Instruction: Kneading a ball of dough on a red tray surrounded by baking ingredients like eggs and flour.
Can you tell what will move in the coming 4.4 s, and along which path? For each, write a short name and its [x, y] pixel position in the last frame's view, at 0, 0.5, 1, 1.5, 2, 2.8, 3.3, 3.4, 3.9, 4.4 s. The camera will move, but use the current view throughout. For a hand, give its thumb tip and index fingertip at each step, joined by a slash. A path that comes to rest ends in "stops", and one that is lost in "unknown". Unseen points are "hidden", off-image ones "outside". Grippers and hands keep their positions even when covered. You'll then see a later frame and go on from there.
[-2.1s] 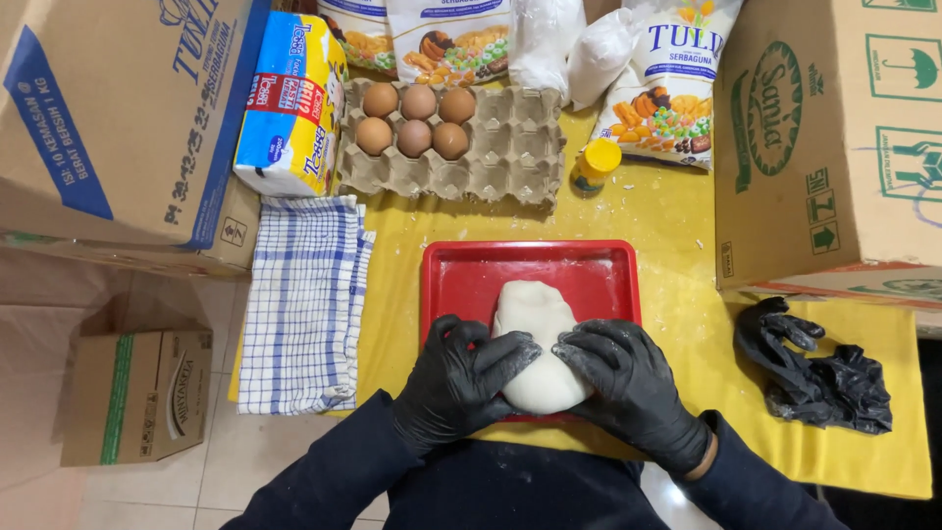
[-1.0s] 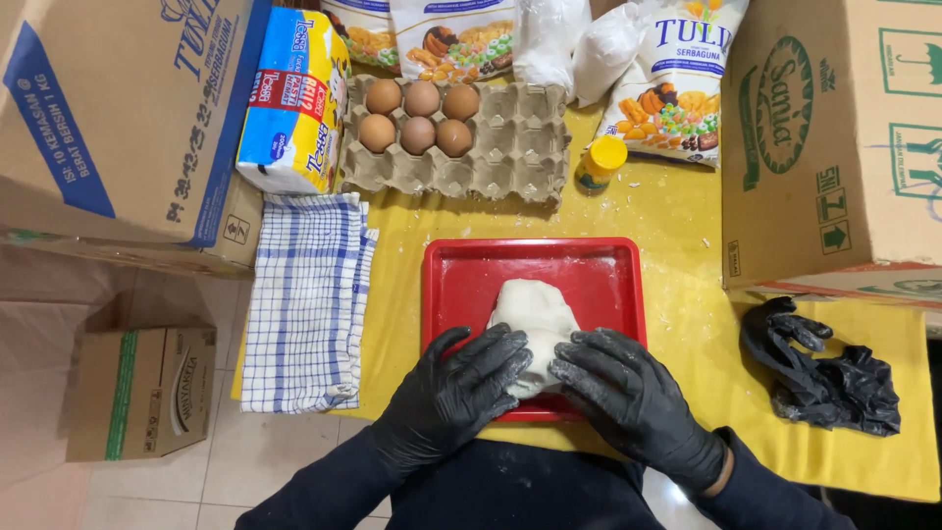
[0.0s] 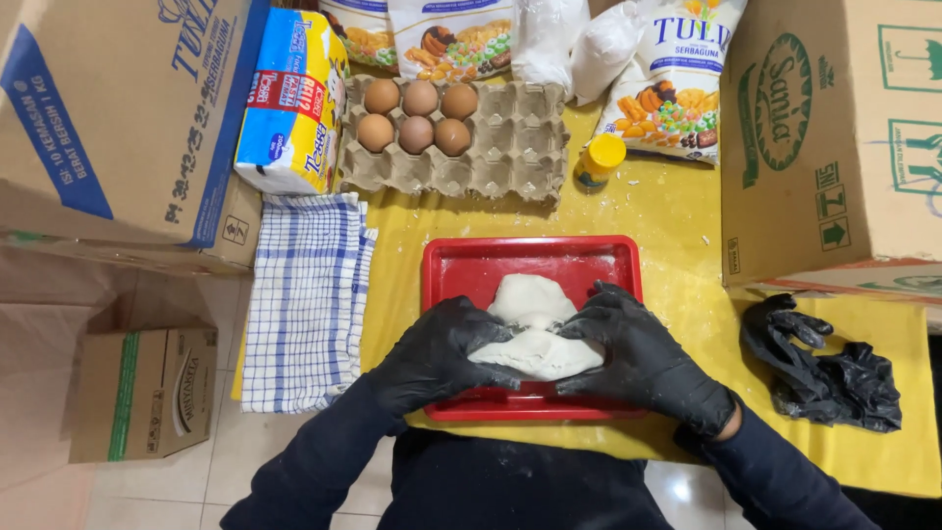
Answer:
white ball of dough: [534, 331] [534, 331] [534, 335] [532, 330] [530, 333] [519, 322] [533, 316] [530, 314] [534, 298] [536, 289]
left hand: [520, 383]/[512, 336] [532, 400]/[525, 322] [542, 382]/[519, 349] [501, 386]/[524, 368] [514, 385]/[512, 336] [517, 362]/[501, 302] [516, 332]/[529, 308] [526, 365]/[531, 297] [530, 373]/[522, 293] [530, 330]/[522, 258]
right hand: [562, 391]/[568, 335] [544, 395]/[538, 324] [547, 378]/[552, 345] [567, 375]/[556, 349] [558, 379]/[547, 331] [543, 378]/[533, 313] [540, 366]/[540, 306] [544, 374]/[546, 284] [536, 343]/[542, 270] [553, 311]/[560, 281]

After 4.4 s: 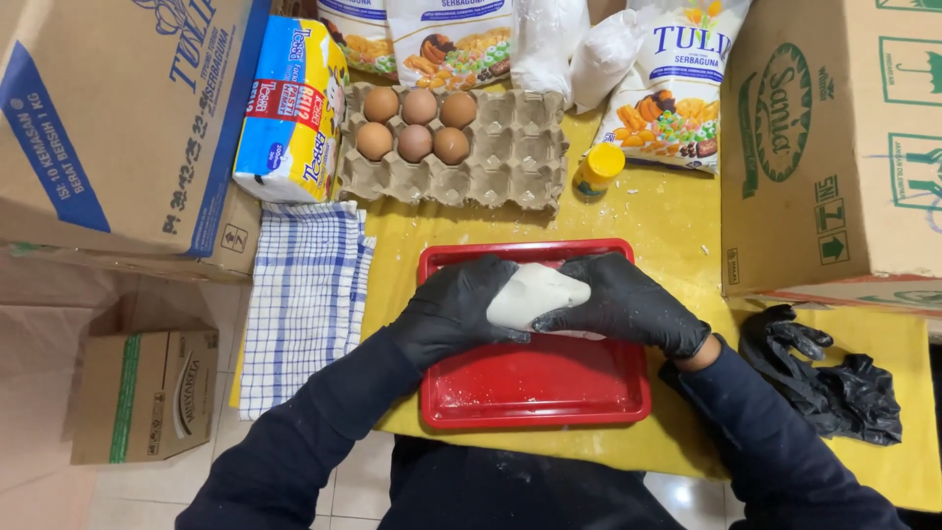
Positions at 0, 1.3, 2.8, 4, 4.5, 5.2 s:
white ball of dough: [536, 297] [536, 294] [521, 339] [533, 339] [537, 327] [556, 318]
left hand: [530, 340]/[522, 266] [524, 336]/[512, 272] [526, 365]/[505, 308] [502, 357]/[507, 283] [566, 401]/[523, 265] [546, 395]/[535, 263]
right hand: [553, 320]/[561, 289] [539, 342]/[534, 263] [539, 377]/[541, 321] [559, 386]/[574, 282] [583, 345]/[532, 310] [544, 349]/[582, 282]

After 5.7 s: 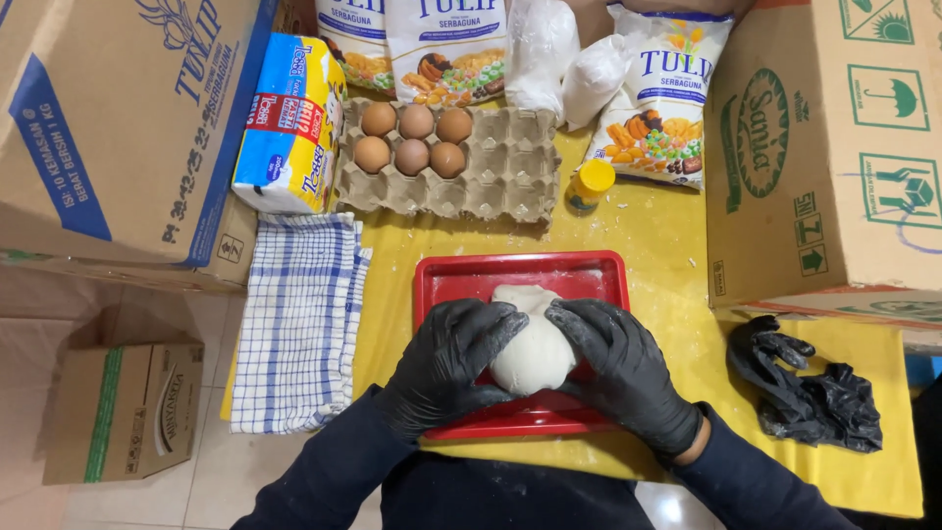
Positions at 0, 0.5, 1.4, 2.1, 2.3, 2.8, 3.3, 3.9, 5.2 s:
left hand: [520, 394]/[520, 318] [522, 383]/[510, 321] [519, 389]/[496, 336] [520, 390]/[514, 320] [516, 378]/[518, 342] [527, 387]/[510, 324] [529, 361]/[515, 329] [536, 362]/[518, 334] [531, 381]/[512, 316]
right hand: [543, 383]/[552, 316] [553, 389]/[560, 330] [544, 389]/[556, 336] [537, 389]/[553, 341] [535, 392]/[553, 346] [542, 390]/[567, 314] [536, 391]/[544, 327] [555, 393]/[551, 331] [532, 387]/[535, 311]

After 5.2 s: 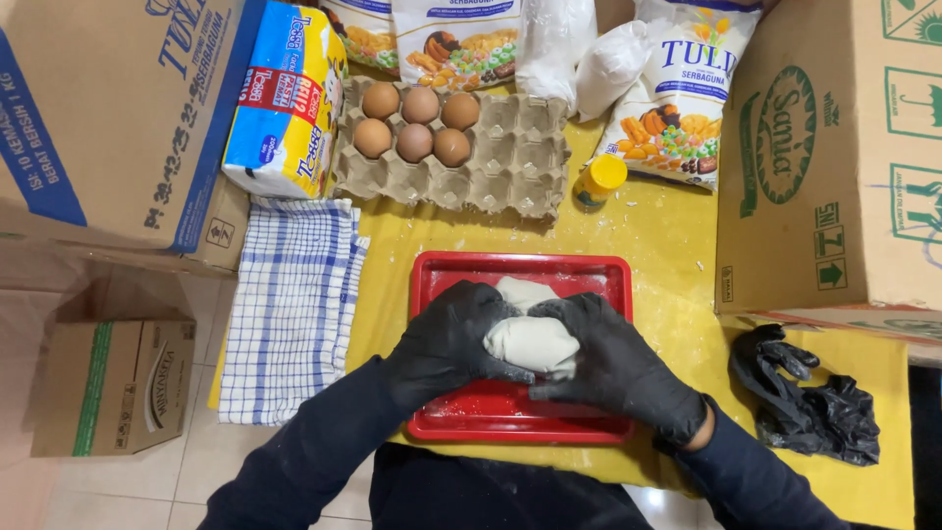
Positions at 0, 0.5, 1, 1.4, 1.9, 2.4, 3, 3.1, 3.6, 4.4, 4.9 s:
white ball of dough: [531, 331] [521, 331] [520, 333] [529, 338] [526, 333] [533, 349] [528, 356] [529, 359] [530, 353] stops
left hand: [529, 383]/[512, 315] [501, 368]/[484, 299] [523, 358]/[512, 290] [526, 359]/[523, 291] [550, 374]/[510, 271] [529, 416]/[503, 274] [526, 374]/[528, 315] [515, 369]/[526, 321] [496, 335]/[502, 290] [519, 359]/[514, 300] [523, 407]/[518, 313]
right hand: [530, 389]/[536, 309] [533, 418]/[550, 321] [498, 443]/[513, 284] [504, 428]/[524, 273] [530, 360]/[556, 274] [535, 385]/[540, 293] [539, 371]/[526, 344] [548, 371]/[529, 352] [543, 392]/[565, 299] [533, 393]/[543, 320] [548, 382]/[534, 335]

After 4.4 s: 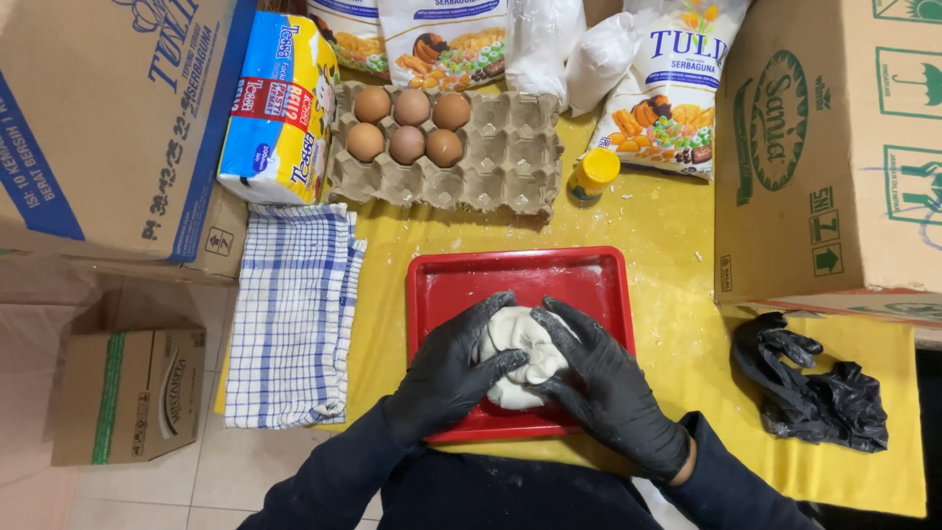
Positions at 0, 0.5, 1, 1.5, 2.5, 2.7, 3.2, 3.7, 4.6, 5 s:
white ball of dough: [523, 356] [523, 349] [529, 342] [530, 347] [547, 352] [578, 326] [518, 330] [532, 331] [529, 341] [522, 342]
left hand: [519, 356]/[512, 298] [525, 404]/[516, 310] [519, 398]/[506, 296] [519, 353]/[519, 303] [521, 402]/[512, 299] [494, 384]/[469, 262] [436, 337]/[433, 290] [512, 324]/[501, 268] [487, 299]/[507, 269] [505, 317]/[522, 266]
right hand: [535, 389]/[541, 317] [550, 378]/[533, 332] [548, 385]/[572, 286] [552, 363]/[551, 317] [610, 304]/[568, 312] [636, 344]/[627, 284] [561, 451]/[549, 363] [558, 391]/[570, 312] [564, 401]/[586, 313] [518, 424]/[564, 285]

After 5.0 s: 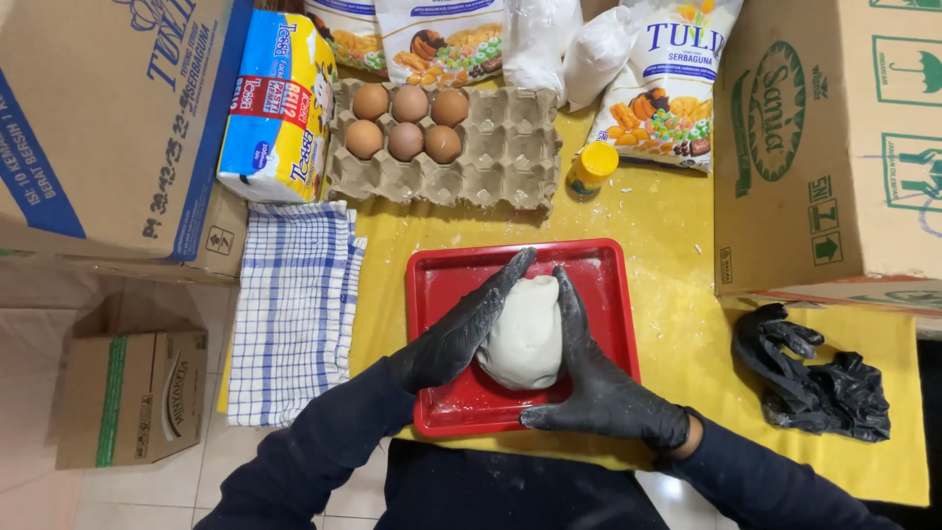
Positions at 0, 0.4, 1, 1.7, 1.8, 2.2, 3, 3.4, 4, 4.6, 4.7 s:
white ball of dough: [523, 333] [531, 332] [526, 329] [523, 337] [525, 334] [531, 331] [537, 368] [524, 354] [523, 340] [517, 331] [513, 332]
left hand: [505, 308]/[521, 257] [529, 318]/[533, 262] [543, 374]/[502, 278] [527, 367]/[511, 303] [533, 371]/[511, 290] [560, 354]/[530, 286] [532, 406]/[534, 332] [515, 397]/[516, 363] [517, 387]/[506, 351] [514, 366]/[493, 335] [517, 386]/[493, 353]
right hand: [519, 414]/[563, 276] [495, 397]/[551, 272] [508, 407]/[550, 263] [523, 409]/[546, 267] [518, 405]/[539, 280] [520, 382]/[533, 298] [547, 406]/[543, 334] [547, 393]/[544, 345] [547, 391]/[560, 338] [519, 383]/[522, 311] [524, 378]/[522, 315]

